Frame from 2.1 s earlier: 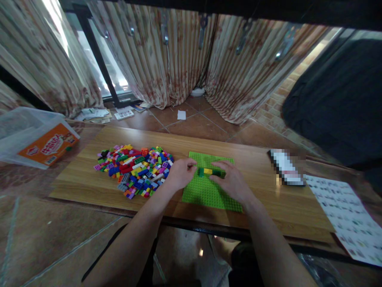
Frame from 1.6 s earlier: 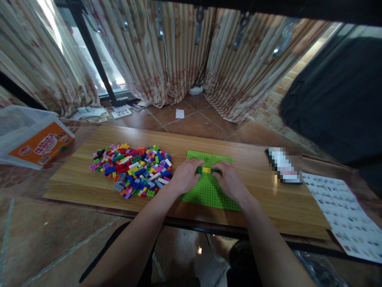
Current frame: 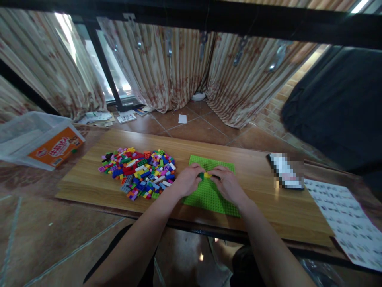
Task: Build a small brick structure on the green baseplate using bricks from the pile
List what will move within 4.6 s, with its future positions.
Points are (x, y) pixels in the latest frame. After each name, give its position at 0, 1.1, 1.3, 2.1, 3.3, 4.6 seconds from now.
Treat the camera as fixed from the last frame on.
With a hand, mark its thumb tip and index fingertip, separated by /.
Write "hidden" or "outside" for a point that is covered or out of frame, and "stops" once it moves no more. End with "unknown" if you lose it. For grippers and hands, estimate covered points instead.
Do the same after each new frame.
long white brick: (167, 184) (167, 184) (167, 184) (183, 174) (208, 177) (211, 179)
left hand: (199, 179)/(206, 176) (134, 137)/(146, 142) (128, 140)/(138, 143) (171, 151)/(171, 152) (204, 178)/(206, 177) (203, 177)/(204, 175)
right hand: (211, 177)/(205, 176) (196, 174)/(192, 172) (179, 185)/(175, 185) (191, 177)/(186, 176) (214, 178)/(211, 180) (219, 176)/(220, 173)

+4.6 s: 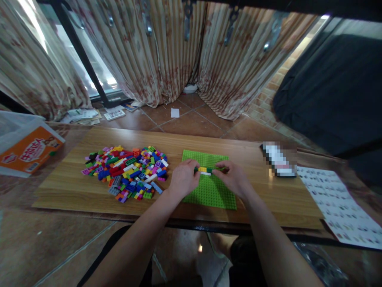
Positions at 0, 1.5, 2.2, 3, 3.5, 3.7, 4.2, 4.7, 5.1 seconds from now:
long light blue brick: (157, 187) (157, 187) (157, 187) (157, 187) (157, 187) (155, 188) (167, 176) (198, 163) (191, 164)
left hand: (198, 172)/(199, 170) (196, 170)/(200, 166) (192, 162)/(197, 162) (150, 138)/(154, 141) (143, 140)/(145, 143) (142, 140)/(144, 143) (151, 142)/(152, 143) (198, 161)/(199, 159) (192, 155)/(194, 155)
right hand: (214, 170)/(215, 167) (211, 172)/(210, 170) (222, 158)/(220, 164) (187, 174)/(184, 177) (166, 185)/(162, 187) (159, 191)/(157, 190) (173, 180)/(168, 175) (200, 167)/(198, 164) (198, 167)/(195, 166)

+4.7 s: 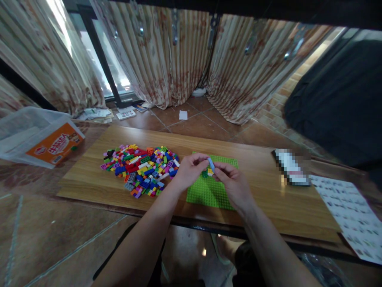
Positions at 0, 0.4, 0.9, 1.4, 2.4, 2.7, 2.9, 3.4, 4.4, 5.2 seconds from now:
long light blue brick: (211, 164) (204, 164) (151, 147) (162, 156) (175, 177) (178, 183) hidden hidden hidden hidden
small purple brick: hidden hidden hidden hidden (233, 171) (227, 174) (223, 175) (225, 176) (222, 178) (222, 176)
left hand: (212, 162)/(212, 161) (206, 157)/(207, 157) (151, 142)/(155, 140) (164, 148)/(166, 149) (179, 178)/(182, 180) (190, 170)/(193, 169) (198, 169)/(201, 169) (203, 174)/(206, 175) stops
right hand: (214, 169)/(211, 165) (211, 168)/(207, 167) (180, 169)/(175, 166) (170, 168)/(165, 164) (233, 173)/(229, 171) (226, 181)/(227, 180) (224, 176)/(224, 177) (224, 178)/(222, 178) (226, 175)/(221, 177) (222, 180)/(222, 174)

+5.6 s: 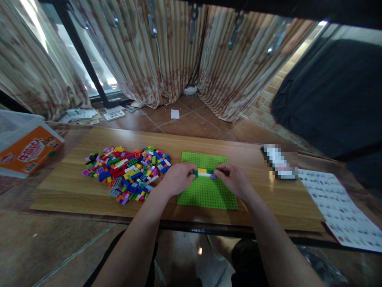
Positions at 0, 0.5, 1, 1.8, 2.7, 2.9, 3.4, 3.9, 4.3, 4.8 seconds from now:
long light blue brick: hidden hidden hidden (163, 187) (207, 173) stops
left hand: (193, 176)/(196, 176) (192, 176)/(196, 176) (190, 176)/(194, 175) (150, 146)/(152, 144) (191, 167)/(195, 166) (194, 170)/(198, 170) (192, 173)/(197, 171) (193, 174)/(197, 171) (195, 174)/(196, 172) (196, 173)/(196, 171)
right hand: (215, 172)/(215, 171) (210, 175)/(214, 173) (211, 174)/(215, 175) (169, 189)/(166, 187) (212, 176)/(206, 174) (213, 175)/(208, 177) (210, 173)/(207, 176) (210, 174)/(207, 177) (210, 175)/(208, 177) (211, 172)/(211, 172)

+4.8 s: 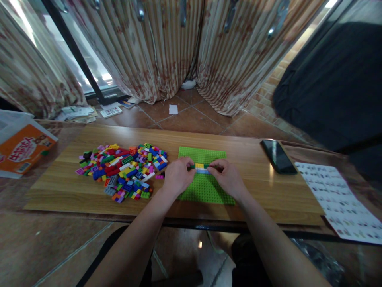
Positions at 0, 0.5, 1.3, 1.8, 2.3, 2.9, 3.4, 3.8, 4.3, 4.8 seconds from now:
long pale blue-gray brick: (142, 187) (142, 187) (142, 187) (142, 187) (142, 187) (142, 187) (144, 187) (149, 181) (150, 177) (150, 177)
left hand: (194, 170)/(194, 167) (193, 170)/(194, 167) (181, 159)/(184, 160) (182, 160)/(186, 161) (171, 152)/(175, 154) (118, 137)/(121, 139) (86, 141)/(88, 143) (120, 157)/(118, 155) (125, 161)/(127, 162) (184, 167)/(186, 172)
right hand: (209, 168)/(209, 168) (206, 169)/(207, 168) (208, 167)/(208, 158) (205, 171)/(202, 167) (207, 165)/(206, 159) (169, 181)/(164, 181) (143, 196)/(142, 186) (149, 189)/(147, 180) (169, 170)/(167, 166) (201, 159)/(199, 157)

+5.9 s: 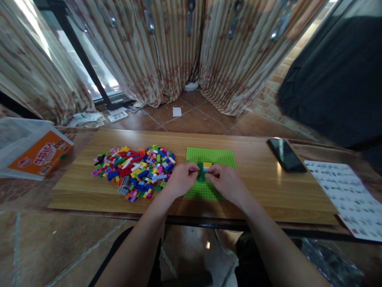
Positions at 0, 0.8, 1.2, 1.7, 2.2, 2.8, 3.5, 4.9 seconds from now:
left hand: (196, 174)/(201, 174) (197, 173)/(199, 170) (197, 171)/(200, 171) (198, 170)/(199, 171) (197, 170)/(199, 173) (198, 166)/(198, 164) (201, 175)/(202, 164) (194, 166)/(199, 160)
right hand: (206, 175)/(206, 175) (204, 180)/(204, 180) (205, 175)/(204, 180) (204, 174)/(203, 179) (204, 174)/(203, 179) (237, 151)/(233, 160) (228, 160)/(224, 165) (224, 158)/(219, 158)

